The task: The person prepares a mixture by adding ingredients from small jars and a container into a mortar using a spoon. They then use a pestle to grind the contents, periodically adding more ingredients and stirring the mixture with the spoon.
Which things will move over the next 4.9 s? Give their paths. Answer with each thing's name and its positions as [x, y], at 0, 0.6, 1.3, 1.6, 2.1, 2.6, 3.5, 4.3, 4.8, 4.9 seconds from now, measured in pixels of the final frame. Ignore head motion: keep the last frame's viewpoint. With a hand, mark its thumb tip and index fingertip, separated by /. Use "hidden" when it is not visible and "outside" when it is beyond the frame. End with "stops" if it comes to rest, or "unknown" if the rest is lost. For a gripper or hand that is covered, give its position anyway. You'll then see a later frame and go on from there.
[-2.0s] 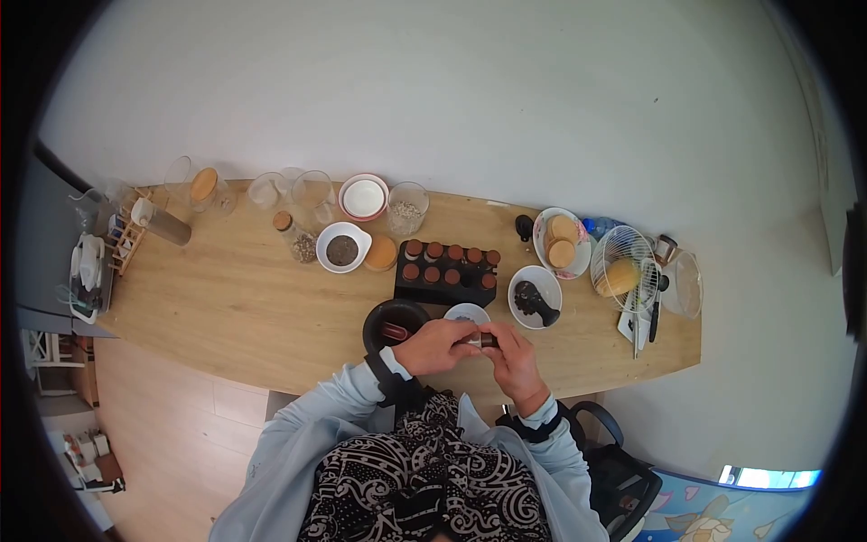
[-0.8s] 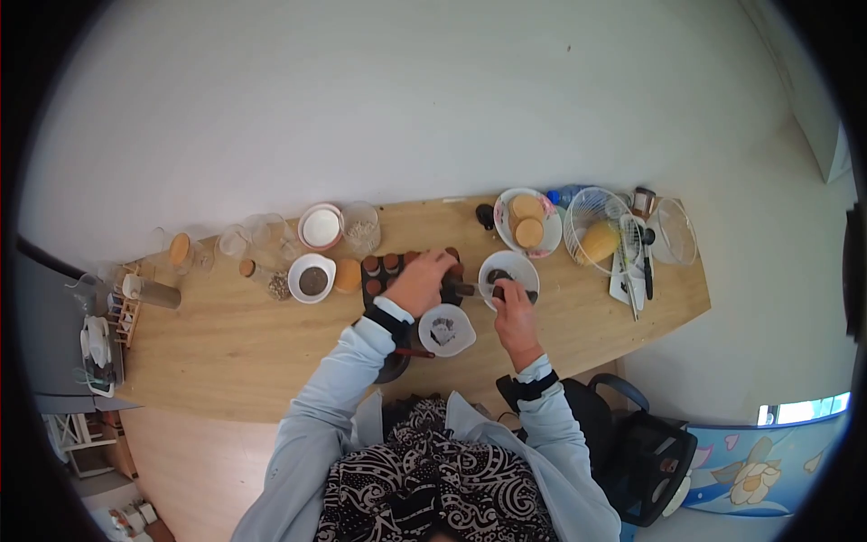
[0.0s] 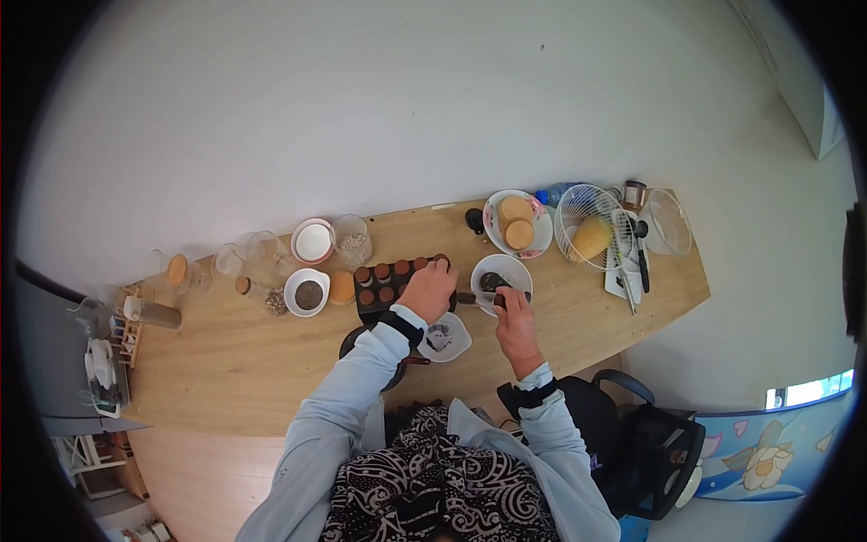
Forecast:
small glass spice tube: [478, 298] [451, 288] [453, 292] [454, 294] [456, 298] [406, 327] hidden hidden [356, 372] [353, 377]
brown wooden tube stopper: [500, 299] hidden hidden hidden [456, 290] [407, 320] hidden hidden [358, 368] [357, 371]
left hand: [442, 291]/[449, 279] [413, 293]/[417, 274] [417, 295]/[418, 277] [426, 299]/[431, 279] [414, 304]/[407, 278] [348, 341]/[340, 327] [387, 366]/[386, 353] [391, 370]/[387, 361] [372, 393]/[377, 380] [374, 395]/[379, 382]
right hand: [498, 311]/[500, 291] [464, 290]/[457, 271] [444, 297]/[446, 279] [444, 306]/[445, 288] [445, 309]/[453, 284] [404, 332]/[406, 314] [380, 348]/[391, 338] [370, 337]/[375, 333] [360, 379]/[354, 363] [361, 383]/[352, 368]

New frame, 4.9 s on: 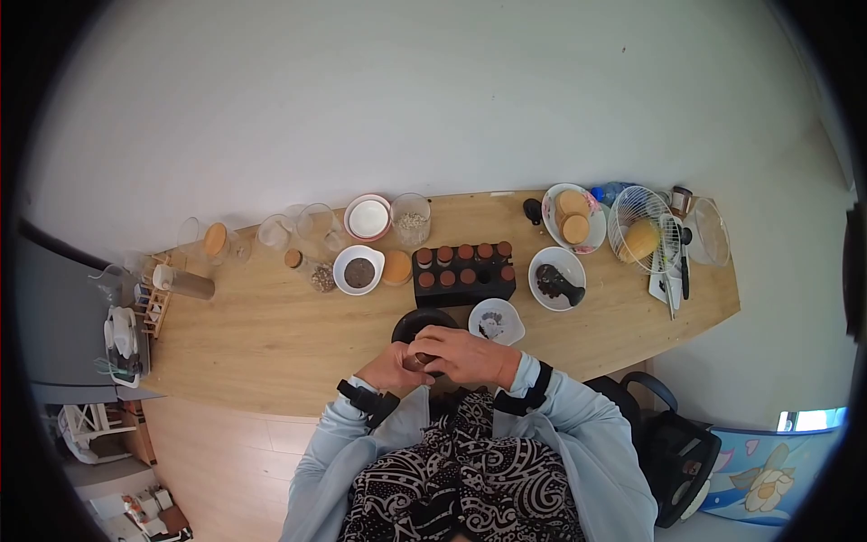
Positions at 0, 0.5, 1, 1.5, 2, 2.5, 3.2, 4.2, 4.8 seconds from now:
small glass spice tube: [415, 362] [417, 362] [412, 347] hidden hidden hidden [453, 336] [519, 301] [522, 300]
brown wooden tube stopper: [424, 356] [429, 355] [461, 322] hidden hidden hidden [476, 330] [528, 297] [550, 326]
left hand: [430, 382]/[437, 368] [433, 382]/[438, 371] [418, 364]/[405, 355] [426, 354]/[428, 339] [426, 353]/[426, 335] [426, 355]/[425, 336] [443, 345]/[447, 336] [425, 333]/[428, 330] [404, 326]/[405, 323]
right hand: [428, 369]/[419, 353] [440, 372]/[425, 355] [457, 336]/[452, 315] [445, 351]/[442, 338] [439, 350]/[436, 332] [439, 349]/[438, 332] [462, 345]/[463, 327] [520, 304]/[527, 294] [538, 330]/[546, 318]

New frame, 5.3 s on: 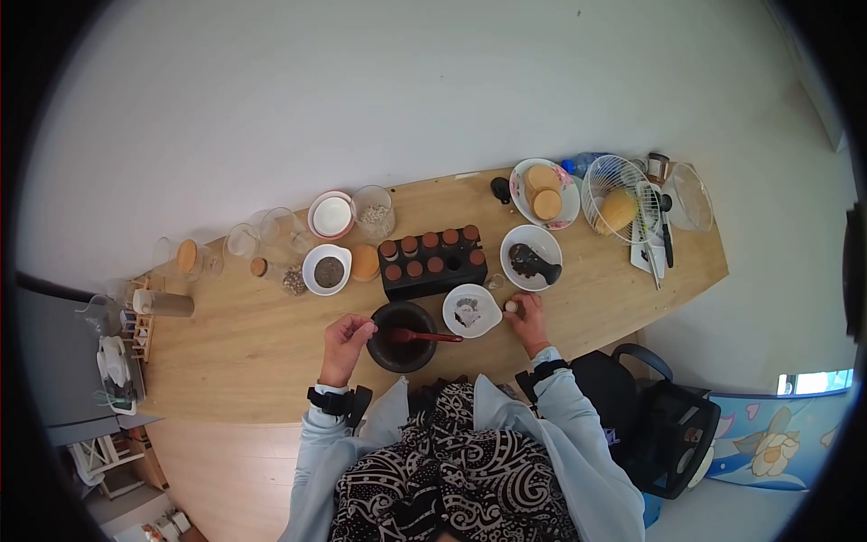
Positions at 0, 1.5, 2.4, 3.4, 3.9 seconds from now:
wide clear jar of pale grains: [374, 213] [374, 213] [372, 212] [330, 321] [338, 324]
left hand: [370, 326]/[373, 324] [328, 288]/[337, 301] [326, 315]/[330, 324] [283, 306]/[323, 281] [288, 317]/[320, 298]
right hand: [506, 316]/[514, 298] [460, 326]/[465, 312] [369, 228]/[371, 228] [359, 349]/[337, 340] [393, 342]/[381, 325]

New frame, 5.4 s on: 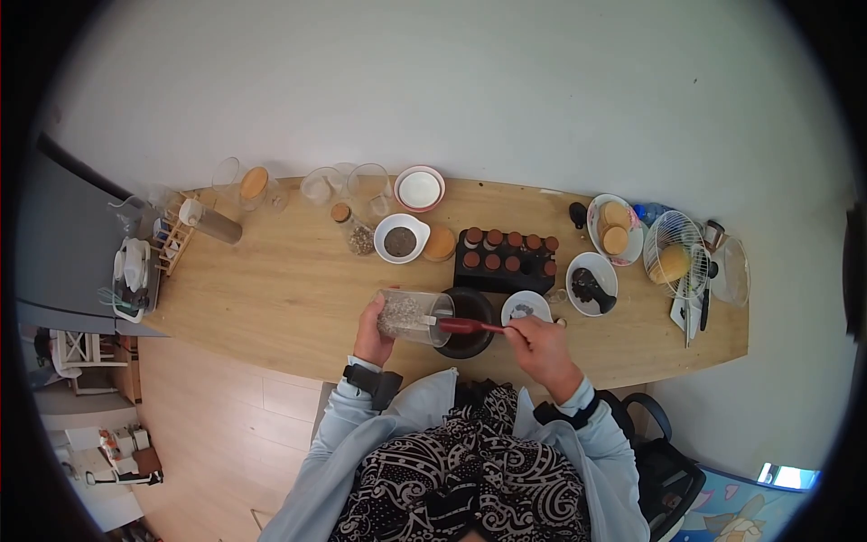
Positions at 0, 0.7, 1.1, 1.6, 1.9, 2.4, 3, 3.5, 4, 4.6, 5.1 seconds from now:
right hand: [510, 331]/[513, 326] [485, 324]/[488, 323] [515, 331]/[518, 329] [515, 334]/[518, 328] [480, 326]/[482, 320] [476, 322]/[477, 319] [506, 327]/[504, 326] [506, 336]/[507, 326] stops

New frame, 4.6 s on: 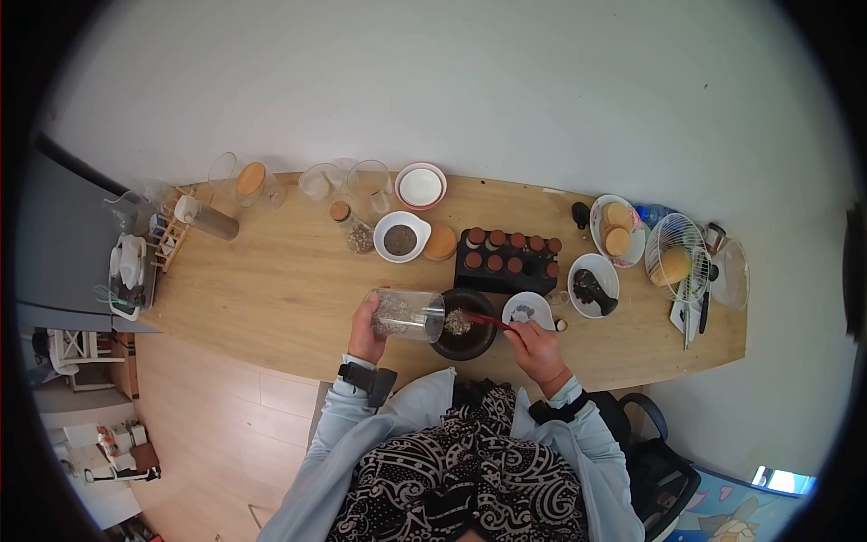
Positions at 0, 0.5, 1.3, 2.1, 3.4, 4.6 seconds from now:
red-brown spoon: [486, 320] [476, 320] [460, 324] [482, 317] [441, 321] [444, 328]
right hand: [509, 334]/[512, 328] [507, 338]/[510, 328] [487, 326]/[487, 323] [508, 339]/[510, 329] [481, 354]/[465, 341] [446, 344]/[442, 324]

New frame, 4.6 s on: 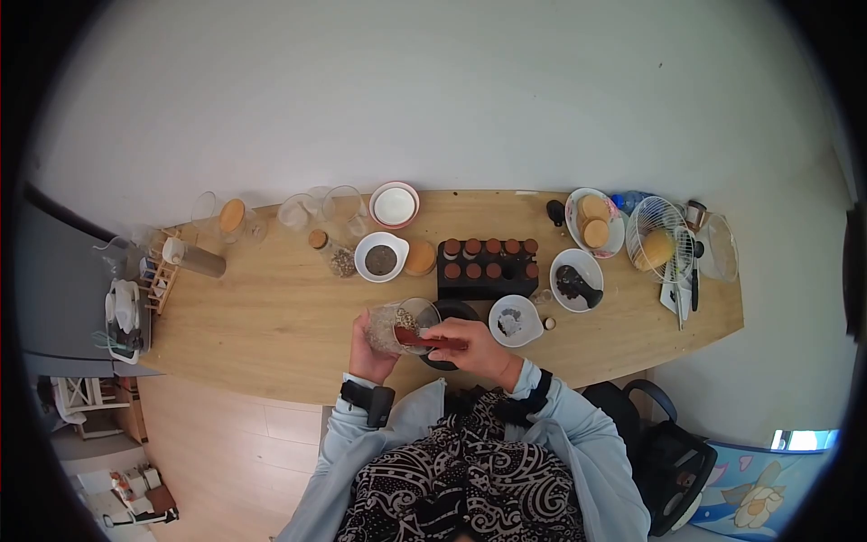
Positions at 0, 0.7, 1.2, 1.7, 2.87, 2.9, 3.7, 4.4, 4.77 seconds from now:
red-brown spoon: [428, 340] [451, 228] [462, 205] [456, 213] stops
wide clear jar of pale grains: [402, 327] [450, 208] stops
black pestle: [580, 286] [580, 286] [580, 286] hidden [578, 285] [579, 284] [442, 334] stops
left hand: [361, 311]/[394, 304] [355, 323]/[370, 326] [340, 333]/[352, 334] [342, 332]/[354, 333] [355, 332]/[366, 334] [353, 332]/[365, 334] [420, 324]/[418, 313] stops
right hand: [432, 355]/[427, 337] [464, 241]/[460, 233] [460, 215]/[464, 215] [478, 212]/[477, 200] [582, 301]/[590, 294] [583, 301]/[591, 295] [463, 345]/[451, 323] [451, 344]/[445, 329] [452, 346]/[446, 331]

